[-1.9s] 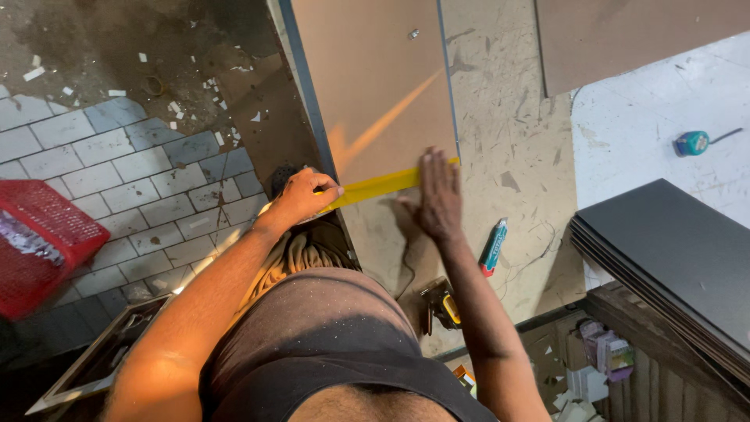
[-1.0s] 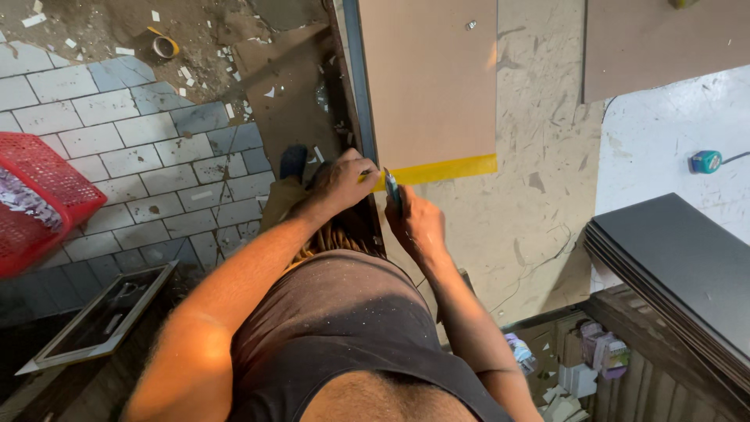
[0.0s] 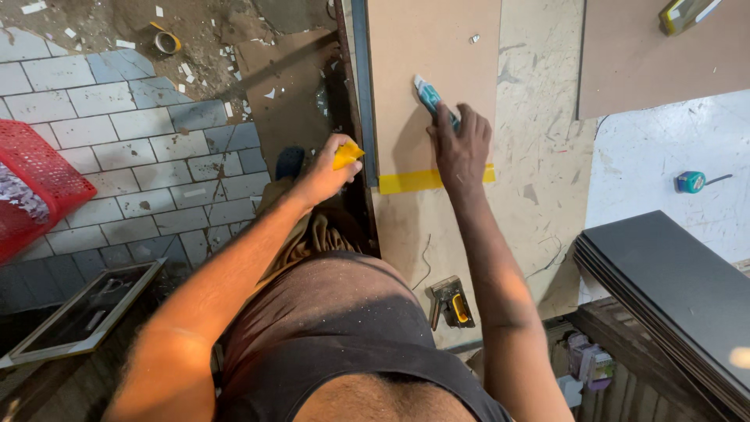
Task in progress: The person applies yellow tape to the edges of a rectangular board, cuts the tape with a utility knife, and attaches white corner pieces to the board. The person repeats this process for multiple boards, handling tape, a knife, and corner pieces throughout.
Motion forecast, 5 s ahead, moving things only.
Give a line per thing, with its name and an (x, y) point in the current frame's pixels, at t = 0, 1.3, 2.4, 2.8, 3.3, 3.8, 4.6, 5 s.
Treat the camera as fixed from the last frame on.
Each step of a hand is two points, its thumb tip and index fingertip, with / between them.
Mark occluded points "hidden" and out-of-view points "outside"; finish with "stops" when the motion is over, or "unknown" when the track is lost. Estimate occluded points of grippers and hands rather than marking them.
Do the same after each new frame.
yellow tape roll: (345, 157) (379, 144) (371, 138) (333, 129) (284, 48) outside outside outside
teal and red utility knife: (436, 105) (433, 138) stops
left hand: (360, 163)/(353, 144) (378, 166)/(397, 162) (364, 164)/(390, 159) (325, 149)/(354, 142) (279, 91)/(314, 80) outside outside outside
right hand: (428, 124)/(440, 100) (494, 159)/(500, 139) (337, 201)/(340, 216) (326, 161)/(347, 159) (344, 196)/(347, 198) (362, 211)/(360, 210) (369, 209)/(367, 210) (367, 216)/(363, 219)

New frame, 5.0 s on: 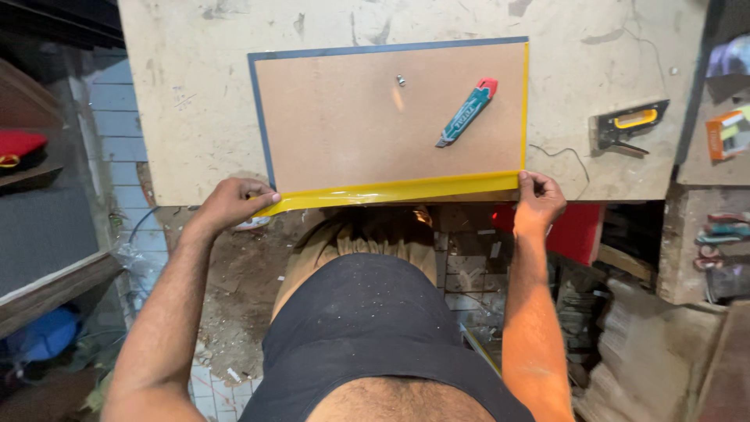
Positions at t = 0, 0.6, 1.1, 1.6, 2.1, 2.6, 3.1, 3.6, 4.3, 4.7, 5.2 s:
yellow tape roll: (251, 215) (260, 209) (261, 209) (264, 209) (293, 194) (311, 188) (300, 189) (281, 128) (235, 133) (224, 140) (222, 140)
teal and red utility knife: (466, 113) (466, 113) (466, 113) (466, 113) (371, 144) (304, 207) (319, 128) (248, 127) stops
left hand: (276, 199)/(272, 199) (285, 194)/(281, 197) (285, 191)/(284, 184) (291, 192)/(286, 190) (311, 188)/(306, 183) (322, 181)/(319, 178) (310, 185)/(307, 174) (324, 164)/(301, 134) (266, 163)/(258, 138) (249, 157)/(245, 144) (267, 174)/(239, 139)
right hand: (526, 172)/(527, 176) (535, 163)/(553, 164) (297, 248)/(291, 189) (523, 176)/(573, 144) (390, 155)/(390, 145) (330, 210)/(338, 195) (362, 129)/(374, 106) (332, 177)/(320, 160) (435, 165)/(425, 149) (449, 167)/(439, 154) (291, 172)/(277, 154)

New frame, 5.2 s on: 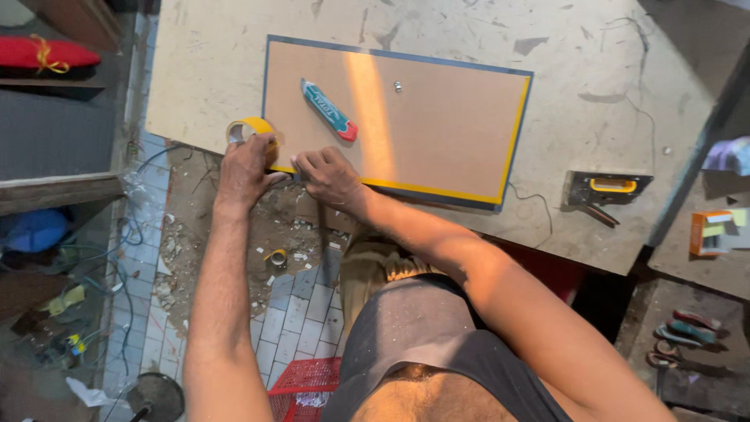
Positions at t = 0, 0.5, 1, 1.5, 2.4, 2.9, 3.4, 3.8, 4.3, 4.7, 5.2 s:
yellow tape roll: (252, 137) (262, 139) (255, 149) (313, 203) (312, 210) (306, 208) (310, 206) (312, 206) (314, 202) stops
teal and red utility knife: (329, 110) (329, 110) (329, 110) (329, 110) (329, 110) (329, 110) (329, 110) (329, 110) (329, 110) (294, 197) (278, 220)
left hand: (285, 177)/(270, 139) (287, 176)/(278, 141) (292, 182)/(273, 142) (326, 201)/(310, 182) (319, 205)/(317, 201) (315, 196)/(312, 192) (318, 194)/(316, 195) (321, 193)/(319, 196) (324, 189)/(326, 193) (324, 190)/(322, 188) (326, 188)/(321, 183)
right hand: (311, 180)/(302, 160) (497, 204)/(499, 181) (477, 206)/(490, 198) (334, 200)/(333, 188) (327, 76)/(331, 72) (325, 79)/(329, 74) (327, 77)/(333, 71) (333, 73)/(339, 50) (316, 186)/(309, 131) (345, 185)/(347, 176) (322, 207)/(325, 196)

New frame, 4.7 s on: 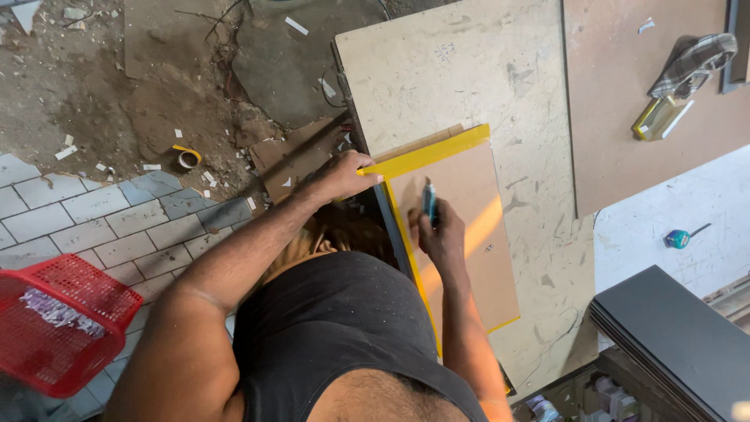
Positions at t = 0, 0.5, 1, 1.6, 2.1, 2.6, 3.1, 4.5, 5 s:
yellow tape roll: (357, 172) (361, 171) (338, 159) (345, 169) (336, 174) (337, 174) (335, 172) (456, 153) (458, 162)
teal and red utility knife: (431, 206) (392, 197) (449, 219) (443, 222) stops
left hand: (379, 179)/(372, 171) (380, 179)/(374, 166) (350, 168)/(346, 155) (375, 184)/(359, 167) (365, 187)/(351, 172) (359, 185)/(347, 165) (362, 182)/(347, 165) (452, 174)/(454, 155) (459, 168)/(459, 158)
right hand: (423, 214)/(424, 206) (388, 204)/(396, 197) (440, 222)/(452, 221) (381, 191)/(373, 171) (424, 164)/(421, 156) (370, 197)/(370, 180) (485, 147)/(488, 150) (487, 286)/(480, 288) (490, 279)/(482, 282)

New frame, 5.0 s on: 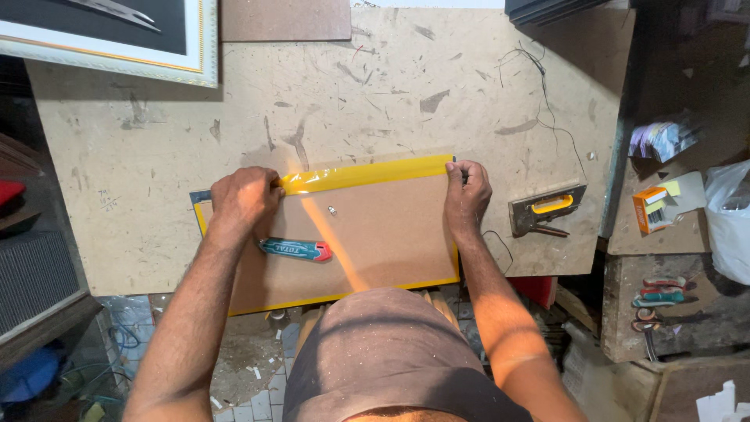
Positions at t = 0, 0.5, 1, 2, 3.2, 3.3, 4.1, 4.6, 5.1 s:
yellow tape roll: (277, 188) (281, 184) (289, 177) (207, 204) (216, 206) (217, 202) (207, 196) (200, 190) (182, 207)
teal and red utility knife: (295, 249) (295, 249) (295, 249) (295, 249) (295, 249) (315, 249) (247, 227) (275, 246) (280, 242)
left hand: (281, 192)/(276, 181) (281, 189)/(278, 184) (278, 189)/(276, 184) (219, 214)/(216, 206) (229, 215)/(221, 201) (229, 215)/(219, 202) (224, 208)/(222, 200) (203, 197)/(202, 189) (217, 220)/(194, 196)
right hand: (451, 164)/(455, 172) (451, 162)/(456, 163) (332, 215)/(361, 162) (416, 172)/(465, 136) (240, 279)/(264, 208) (291, 283)/(306, 222) (233, 243)/(252, 236) (253, 262)/(272, 257) (245, 233)/(236, 206)

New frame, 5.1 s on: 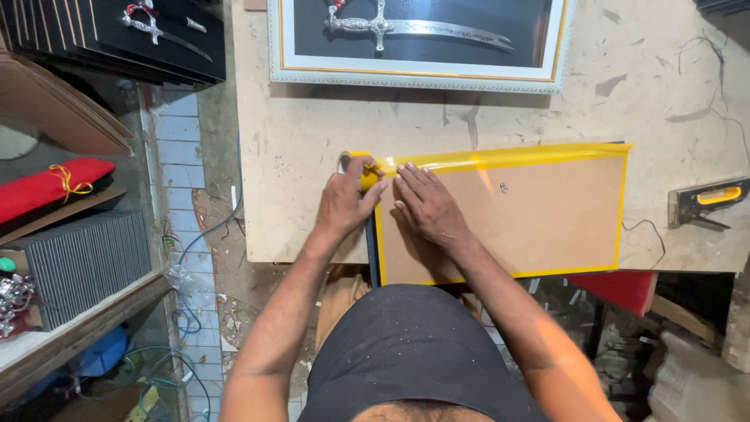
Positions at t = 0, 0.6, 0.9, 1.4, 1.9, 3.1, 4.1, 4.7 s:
rectangular frame with brown backing board: (497, 215) (497, 215) (497, 215) (497, 215) (497, 215) (497, 215) (471, 227) (465, 232)
yellow tape roll: (359, 169) (349, 158) (359, 153) (375, 146) (365, 145) (319, 176) (279, 171) (279, 171)
teal and red utility knife: (409, 225) (410, 224) (410, 224) (410, 224) (410, 224) (536, 160) (647, 156) (647, 156)
left hand: (383, 185)/(370, 160) (371, 178)/(354, 159) (378, 174)/(358, 152) (390, 165)/(368, 147) (380, 165)/(356, 144) (332, 167)/(324, 157) (427, 266)/(465, 249) (388, 238)/(404, 191)
right hand: (399, 203)/(399, 176) (493, 178)/(488, 154) (576, 158)/(578, 151) (503, 168)/(493, 150) (451, 163)/(442, 152) (531, 180)/(523, 167) (569, 251)/(586, 258) (721, 195)/(731, 196)

